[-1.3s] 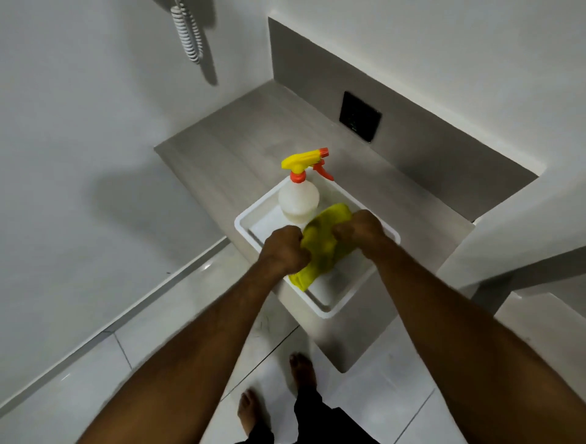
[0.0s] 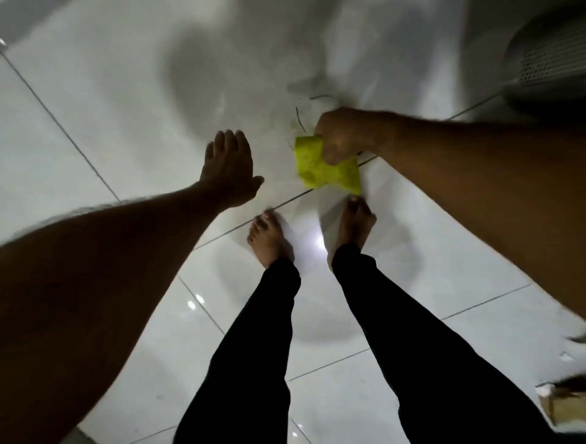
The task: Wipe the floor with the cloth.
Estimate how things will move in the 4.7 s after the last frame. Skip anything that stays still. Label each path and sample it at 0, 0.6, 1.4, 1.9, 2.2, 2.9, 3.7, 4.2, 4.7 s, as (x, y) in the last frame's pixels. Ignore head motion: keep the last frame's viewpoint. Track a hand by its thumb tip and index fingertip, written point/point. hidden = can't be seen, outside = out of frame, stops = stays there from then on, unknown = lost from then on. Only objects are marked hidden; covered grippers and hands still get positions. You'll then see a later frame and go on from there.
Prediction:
yellow cloth: (325, 168) (334, 135) (303, 153) (318, 168) (315, 129) (301, 114) (286, 110) (323, 94) (330, 100)
left hand: (264, 180)/(236, 134) (264, 168)/(233, 100) (266, 166)/(234, 93) (263, 168)/(232, 95) (264, 168)/(232, 94) (266, 166)/(233, 93) (265, 166)/(225, 99) (266, 166)/(239, 88) (267, 167)/(241, 89)
right hand: (328, 167)/(332, 160) (320, 126)/(339, 104) (289, 167)/(271, 151) (308, 183)/(285, 178) (295, 134)/(295, 103) (297, 128)/(273, 110) (265, 120)/(257, 91) (299, 101)/(301, 68) (306, 105)/(311, 71)

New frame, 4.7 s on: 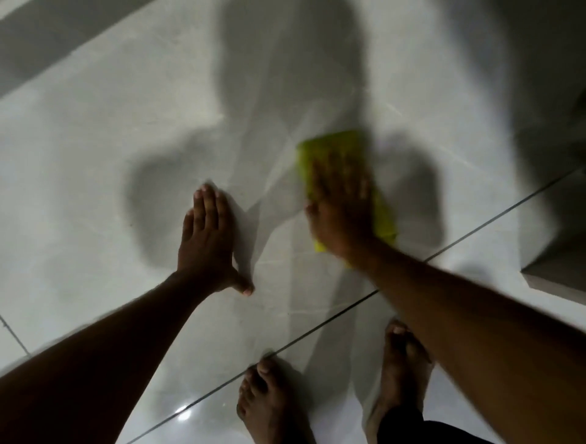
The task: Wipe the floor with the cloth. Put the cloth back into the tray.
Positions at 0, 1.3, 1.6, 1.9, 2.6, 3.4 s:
yellow cloth: (345, 192) (375, 286) hidden hidden hidden hidden
left hand: (259, 296)/(217, 190) (340, 295)/(333, 307) unknown
right hand: (311, 201)/(314, 158) (399, 318)/(407, 300) unknown

